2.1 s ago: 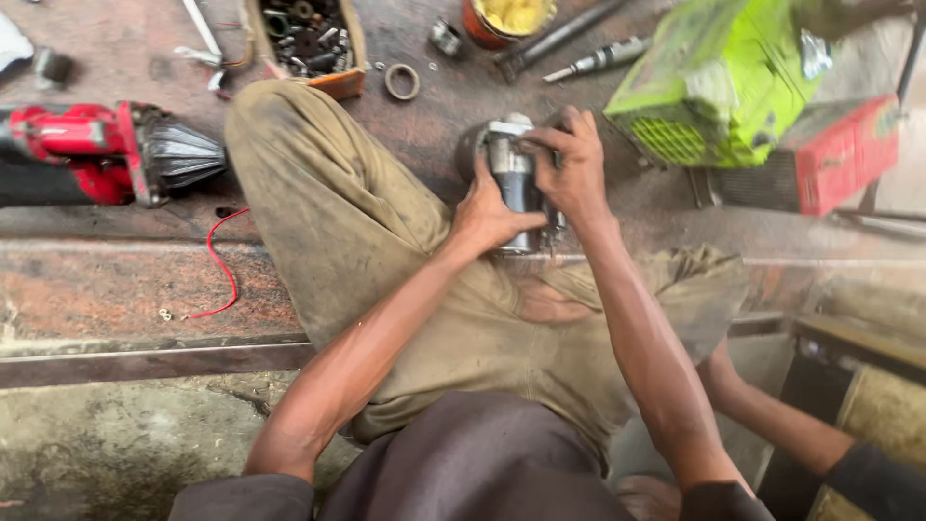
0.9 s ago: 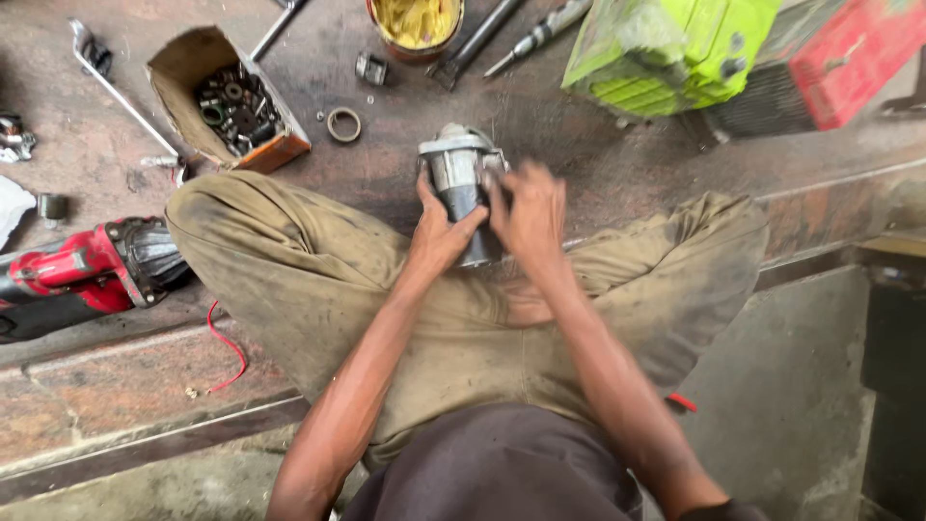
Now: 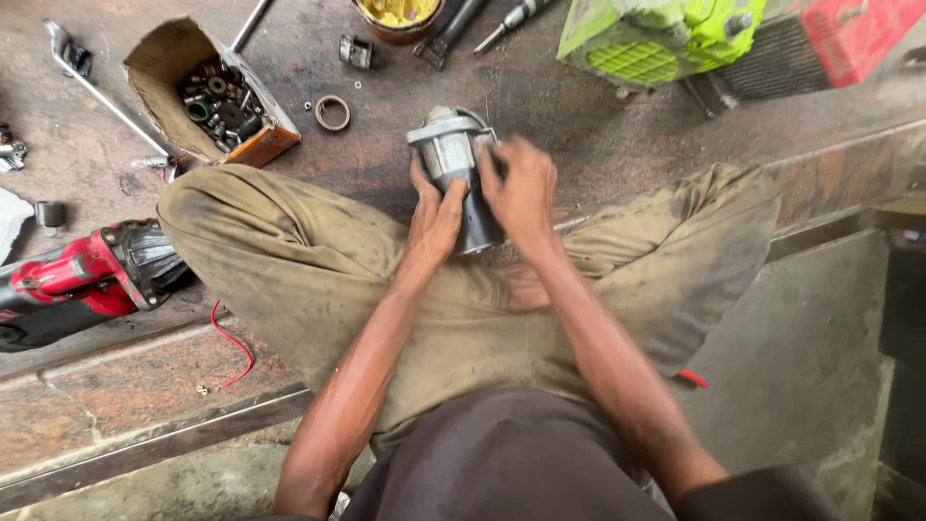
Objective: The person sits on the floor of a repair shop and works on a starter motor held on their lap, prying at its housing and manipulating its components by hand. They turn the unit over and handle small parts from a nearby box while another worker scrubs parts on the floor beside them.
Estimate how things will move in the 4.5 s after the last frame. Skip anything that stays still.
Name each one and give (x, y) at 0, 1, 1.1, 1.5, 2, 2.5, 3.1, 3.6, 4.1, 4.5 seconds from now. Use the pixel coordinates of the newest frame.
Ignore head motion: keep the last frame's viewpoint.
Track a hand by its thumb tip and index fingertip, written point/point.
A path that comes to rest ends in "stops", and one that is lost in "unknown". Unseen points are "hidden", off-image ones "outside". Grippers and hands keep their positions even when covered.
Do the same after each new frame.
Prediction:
black and silver starter motor: (462, 181) (464, 179) (461, 180) (465, 179) (464, 178) (452, 180) (414, 165) (429, 164) (404, 160) (392, 160)
dark folded piece of sandpaper: (488, 149) (486, 151) (482, 152) (494, 166) (475, 139) (529, 143) (459, 191) (466, 191) (516, 149) (471, 137)
left hand: (457, 179)/(412, 158) (464, 175)/(415, 150) (461, 181)/(415, 156) (464, 181)/(413, 155) (486, 192)/(411, 151) (463, 197)/(409, 126) (424, 106)/(417, 139) (452, 176)/(397, 109) (385, 157)/(348, 95) (350, 136)/(326, 103)
right hand: (484, 152)/(499, 149) (479, 160)/(488, 156) (479, 156)/(490, 153) (476, 153)/(492, 154) (470, 138)/(469, 127) (517, 144)/(515, 136) (459, 182)/(456, 179) (460, 187)/(457, 183) (499, 148)/(501, 128) (456, 135)/(462, 125)

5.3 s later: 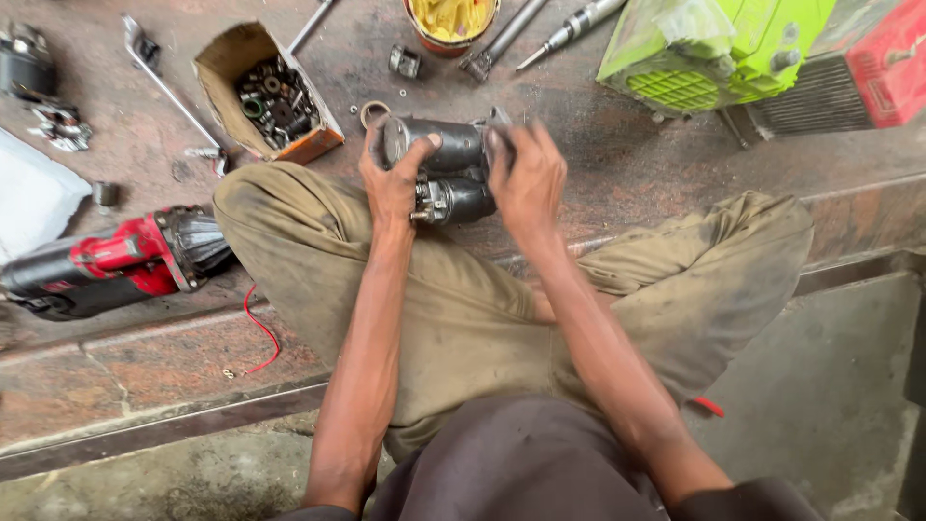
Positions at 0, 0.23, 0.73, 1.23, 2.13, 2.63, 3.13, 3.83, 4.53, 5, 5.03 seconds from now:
dark folded piece of sandpaper: (498, 140) (502, 135) (505, 139) (503, 128) (487, 139) (478, 128) (501, 183) (506, 180) (507, 171) (523, 159) (518, 162)
right hand: (494, 125)/(497, 119) (498, 134)/(500, 118) (500, 133)/(500, 112) (499, 145)/(502, 125) (498, 180)/(490, 143) (486, 146)/(504, 106) (513, 190)/(503, 170) (519, 175)/(512, 166) (525, 176)/(509, 154) stops

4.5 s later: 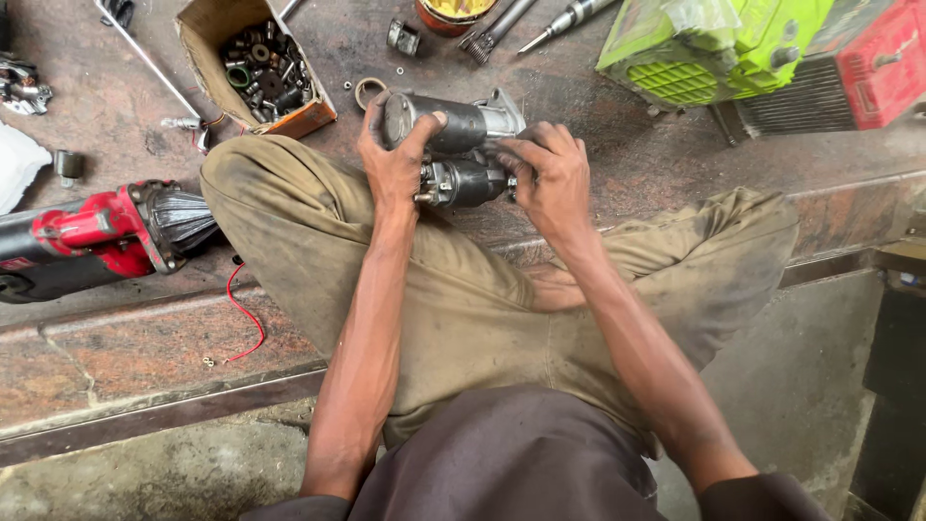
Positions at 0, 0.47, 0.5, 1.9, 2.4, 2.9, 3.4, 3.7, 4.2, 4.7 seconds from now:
dark folded piece of sandpaper: (503, 156) (521, 145) (516, 147) (526, 151) (509, 135) (503, 121) (513, 100) (503, 98) (511, 118) (501, 107)
right hand: (522, 162)/(507, 138) (523, 161)/(508, 139) (521, 162)/(505, 141) (520, 135)/(531, 128) (506, 122)/(515, 109) (499, 116)/(500, 104) (499, 110)/(502, 96) (498, 106)/(504, 92) (496, 105)/(511, 98) (494, 107)/(507, 104)

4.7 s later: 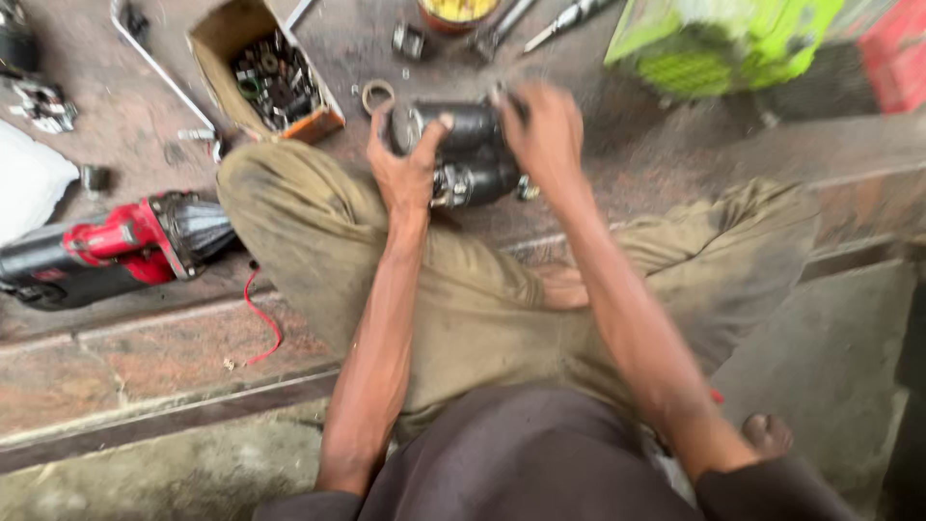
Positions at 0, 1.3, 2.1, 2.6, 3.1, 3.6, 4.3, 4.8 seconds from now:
black and silver starter motor: (467, 145) (454, 139) (461, 139) (458, 138) (462, 140) (457, 139) (447, 144) (433, 143)
dark folded piece of sandpaper: (508, 104) (525, 133) (528, 145) (512, 137) (525, 135) (575, 132) (520, 118) (565, 146)
left hand: (443, 124)/(412, 104) (425, 116)/(395, 96) (434, 113)/(397, 93) (434, 114)/(401, 94) (436, 118)/(406, 98) (428, 115)/(402, 94) (409, 112)/(394, 99) (395, 93)/(378, 102)
right hand: (501, 105)/(514, 101) (509, 140)/(523, 126) (530, 151)/(518, 137) (523, 143)/(518, 126) (529, 137)/(518, 117) (557, 129)/(560, 117) (511, 112)/(524, 111) (547, 135)/(547, 119)

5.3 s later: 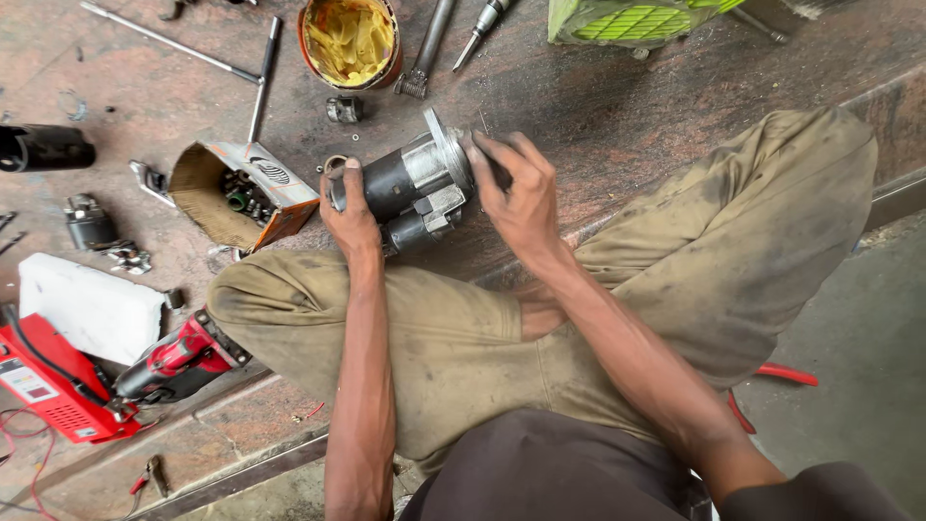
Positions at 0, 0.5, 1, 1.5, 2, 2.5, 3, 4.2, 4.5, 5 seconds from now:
black and silver starter motor: (408, 185) (416, 182) (411, 176) (403, 168) (416, 177) (419, 173) (411, 170) (401, 173) (401, 172) (426, 172)
dark folded piece of sandpaper: (485, 155) (469, 124) (537, 143) (471, 160) (455, 99) (492, 142) (472, 126) (484, 173) (472, 160) (513, 133)
left hand: (349, 162)/(356, 170) (360, 165)/(355, 167) (405, 173)/(330, 113) (446, 189)/(400, 117) (466, 197)/(426, 123) (469, 200)/(434, 121) (459, 197)/(420, 112) (442, 193)/(407, 97) (442, 187)/(411, 93) (462, 185)/(434, 90)
right hand: (473, 145)/(474, 126) (457, 133)/(465, 133) (537, 138)/(525, 125) (455, 148)/(464, 141) (446, 114)/(463, 96) (463, 116)/(479, 114) (457, 128)/(477, 127) (467, 150)/(469, 134) (463, 151)/(469, 135) (491, 137)/(490, 132)

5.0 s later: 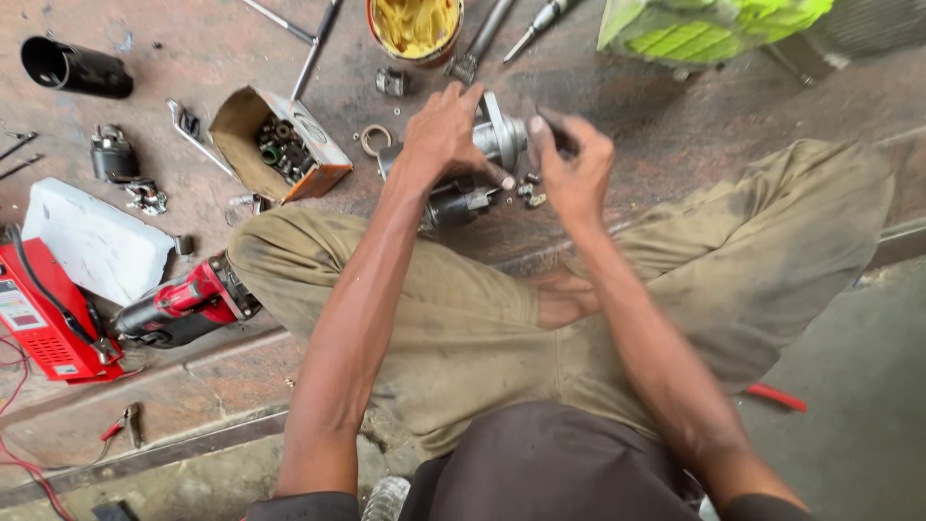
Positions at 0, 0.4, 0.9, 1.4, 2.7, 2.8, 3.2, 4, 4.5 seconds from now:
black and silver starter motor: (457, 161) (456, 164) (461, 158) (466, 163) (464, 161) (460, 156) (456, 146) (500, 159) (499, 157)
dark folded piece of sandpaper: (554, 132) (516, 110) (558, 134) (537, 151) (526, 150) (523, 135) (533, 86) (602, 88) (597, 79)
left hand: (491, 178)/(478, 83) (500, 192)/(477, 94) (503, 176)/(484, 86) (515, 190)/(489, 84) (511, 181)/(483, 88) (513, 175)/(482, 75) (429, 119)/(398, 103) (492, 219)/(482, 171) (486, 235)/(470, 128)
right hand: (533, 132)/(532, 128) (508, 115)/(514, 108) (534, 123)/(529, 112) (517, 144)/(511, 129) (516, 154)/(508, 140) (506, 127)/(506, 110) (514, 87)/(523, 78) (621, 68)/(592, 80) (634, 50)/(578, 77)

